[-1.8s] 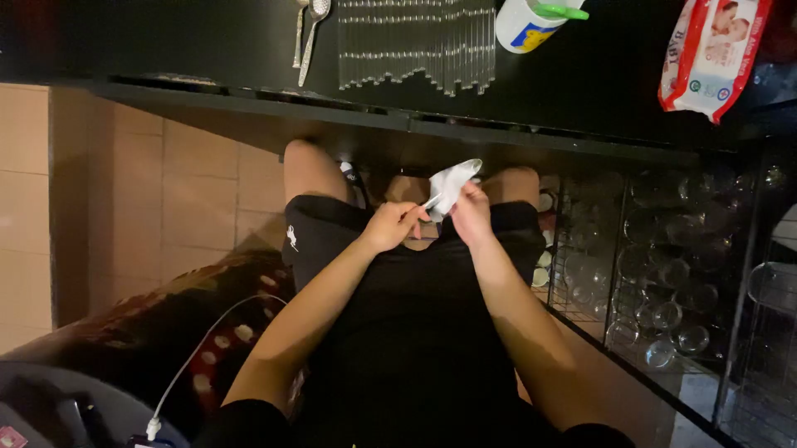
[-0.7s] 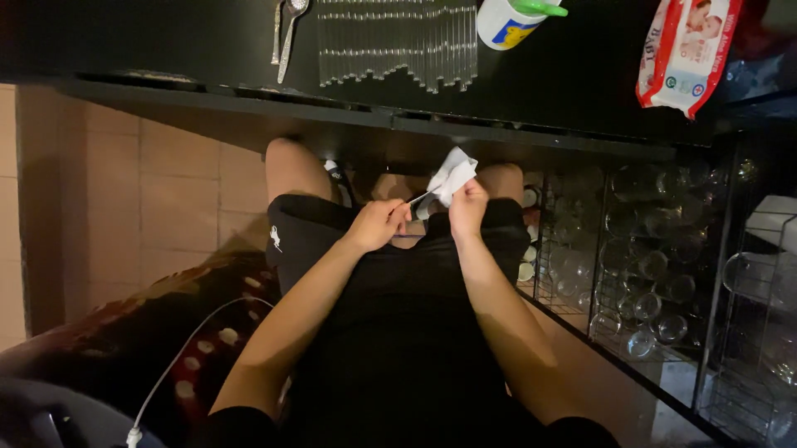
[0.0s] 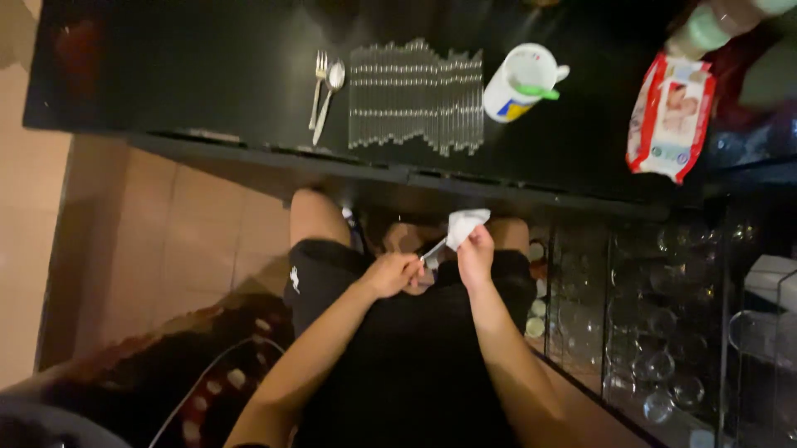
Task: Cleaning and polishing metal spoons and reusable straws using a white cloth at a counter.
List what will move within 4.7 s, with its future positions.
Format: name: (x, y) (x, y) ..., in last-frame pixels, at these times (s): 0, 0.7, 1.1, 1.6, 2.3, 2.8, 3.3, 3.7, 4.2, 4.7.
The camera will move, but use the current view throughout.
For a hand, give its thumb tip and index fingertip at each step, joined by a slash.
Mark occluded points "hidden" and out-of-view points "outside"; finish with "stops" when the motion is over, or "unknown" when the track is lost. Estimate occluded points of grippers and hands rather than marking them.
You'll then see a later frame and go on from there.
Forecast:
white cloth wipe: (466, 225) (449, 237) (448, 237) (466, 229) (455, 233) (460, 234) (451, 233) (457, 233) (460, 232) (453, 235)
large metal spoon: (438, 246) (432, 253) (439, 247) (442, 249) (436, 251) (438, 252) (431, 249) (435, 250) (401, 210) (287, 94)
left hand: (421, 265)/(418, 275) (423, 263)/(417, 276) (425, 267)/(419, 276) (423, 270)/(417, 279) (423, 267)/(418, 277) (425, 272)/(418, 279) (420, 264)/(415, 271) (420, 267)/(417, 274) (366, 244)/(371, 254) (283, 128)/(294, 152)
right hand: (459, 228)/(461, 220) (453, 233)/(443, 231) (455, 234)/(450, 227) (460, 231)/(462, 220) (458, 237)/(452, 228) (456, 232)/(456, 227) (447, 232)/(443, 227) (455, 230)/(452, 222) stops

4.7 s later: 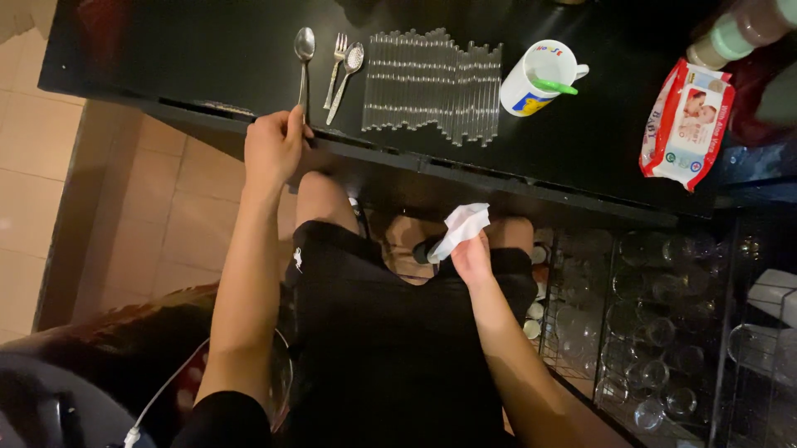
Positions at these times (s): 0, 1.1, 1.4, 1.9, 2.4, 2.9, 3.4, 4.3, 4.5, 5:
white cloth wipe: (462, 228) (465, 224) (466, 223) (450, 224) (452, 227) (457, 224) (489, 216) (486, 222) (475, 221) (468, 223)
large metal spoon: (305, 72) (323, 68) stops
green-handled scissors: (553, 86) (534, 86) (458, 187) (433, 241) (430, 240) (440, 242) (444, 241) (431, 248) (376, 175) (305, 77)
left hand: (299, 106)/(309, 132) (531, 90)/(535, 101) (449, 205)/(446, 179) (428, 246)/(427, 242) (425, 247)/(425, 246) (430, 263)/(441, 254) (428, 261)/(443, 253) (416, 261)/(404, 259) (369, 205)/(369, 209) (334, 112)/(312, 92)
right hand: (473, 219)/(464, 211) (474, 217)/(463, 209) (474, 219)/(458, 207) (449, 223)/(441, 218) (452, 223)/(441, 221) (459, 219)/(448, 222) (496, 211)/(488, 203) (501, 215)/(497, 202) (483, 212)/(475, 202) (479, 213)/(469, 204)

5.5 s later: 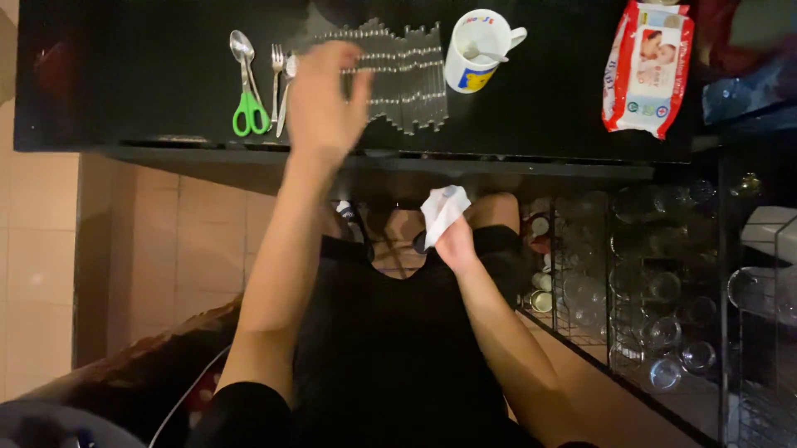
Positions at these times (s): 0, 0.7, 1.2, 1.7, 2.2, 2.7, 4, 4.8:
thin metal teaspoon: (488, 55) (502, 57) (429, 215) (422, 234) stops
left hand: (366, 75)/(353, 53) (491, 66)/(499, 51) (410, 241)/(414, 235) (411, 251)/(414, 248) (409, 246)/(412, 242) (408, 249)/(412, 249) (410, 246)/(414, 244) (408, 245)/(414, 242)
right hand: (451, 202)/(438, 192) (449, 203)/(435, 195) (450, 198)/(438, 192) (439, 208)/(435, 216) (440, 207)/(436, 210) (434, 208)/(429, 206) stops

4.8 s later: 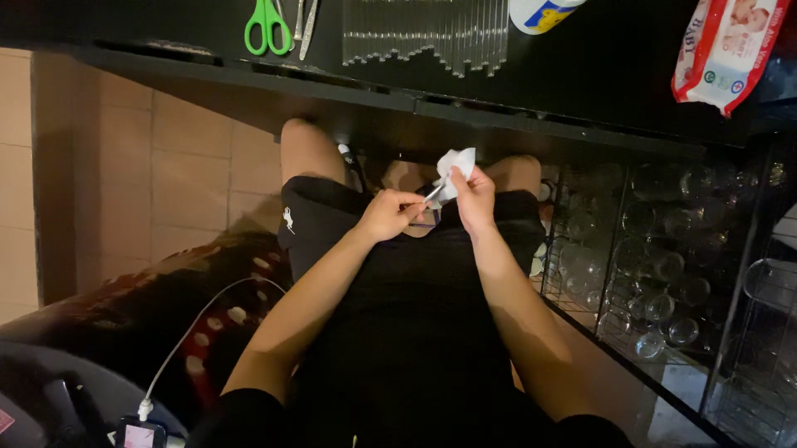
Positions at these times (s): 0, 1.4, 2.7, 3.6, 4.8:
white cloth wipe: (453, 172) (430, 179) (463, 173) stops
green-handled scissors: (267, 22) (267, 22) (267, 22) (249, 11) outside
thin metal teaspoon: (435, 192) (435, 168) outside outside hidden
left hand: (423, 208)/(428, 205) (421, 202)/(426, 199) outside (272, 34)/(225, 25) outside
right hand: (454, 169)/(450, 163) (426, 189)/(422, 187) (469, 170)/(464, 162) (460, 167)/(454, 162) (462, 171)/(457, 166)

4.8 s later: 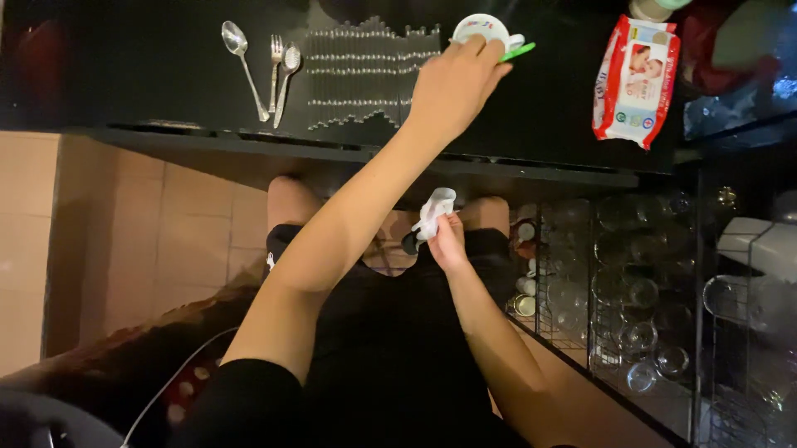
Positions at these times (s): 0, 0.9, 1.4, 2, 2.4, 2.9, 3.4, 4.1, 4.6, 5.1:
large metal spoon: (247, 67) (262, 60) (256, 53) (361, 33) (461, 42) (459, 34) (459, 34) (459, 34) (459, 34) hidden
small metal fork: (274, 72) (273, 59) (269, 55) (375, 32) (467, 42) (462, 28) (462, 28) (462, 28) (462, 28) hidden
small metal spoon: (285, 85) (280, 70) (269, 62) (374, 37) (466, 47) (462, 49) hidden hidden hidden hidden
bunch of clear straws: (314, 80) (314, 80) (314, 80) (314, 80) (314, 80) (314, 80) (317, 77) (311, 64) (396, 71) (451, 58)
left hand: (506, 65)/(492, 48) (270, 93)/(250, 88) (266, 90)/(248, 87) (351, 54)/(368, 72) (457, 16)/(440, 13) (446, 40)/(445, 5) (320, 95)/(305, 92) (311, 93)/(297, 93) (368, 121)/(381, 116) unknown

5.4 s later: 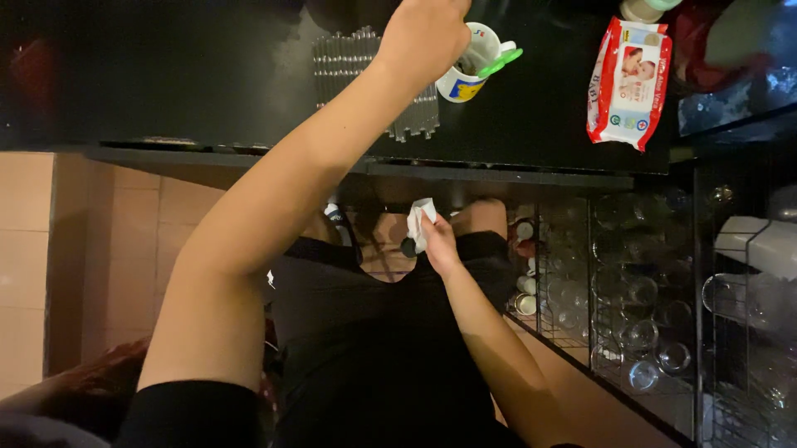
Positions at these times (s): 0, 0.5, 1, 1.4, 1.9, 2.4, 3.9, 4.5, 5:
bunch of clear straws: (468, 52) (452, 52) stops
bunch of clear straws: (321, 70) (321, 70) (319, 79) (318, 68) (312, 58) (323, 73) (417, 229) (418, 228) (425, 145)
left hand: (449, 37)/(445, 30) (425, 40)/(432, 12) (322, 105)/(307, 91) (316, 99)/(299, 93) (313, 88)/(303, 85) (321, 106)/(304, 107) (386, 222)/(412, 235) (384, 216)/(410, 232) (397, 172)/(394, 172)
right hand: (422, 213)/(413, 212) (422, 213)/(413, 210) (422, 212)/(415, 209) (422, 212)/(416, 208) (421, 212)/(415, 208) (421, 212)/(415, 208) (429, 212)/(419, 219) (424, 214)/(422, 212) (454, 207)/(430, 205)

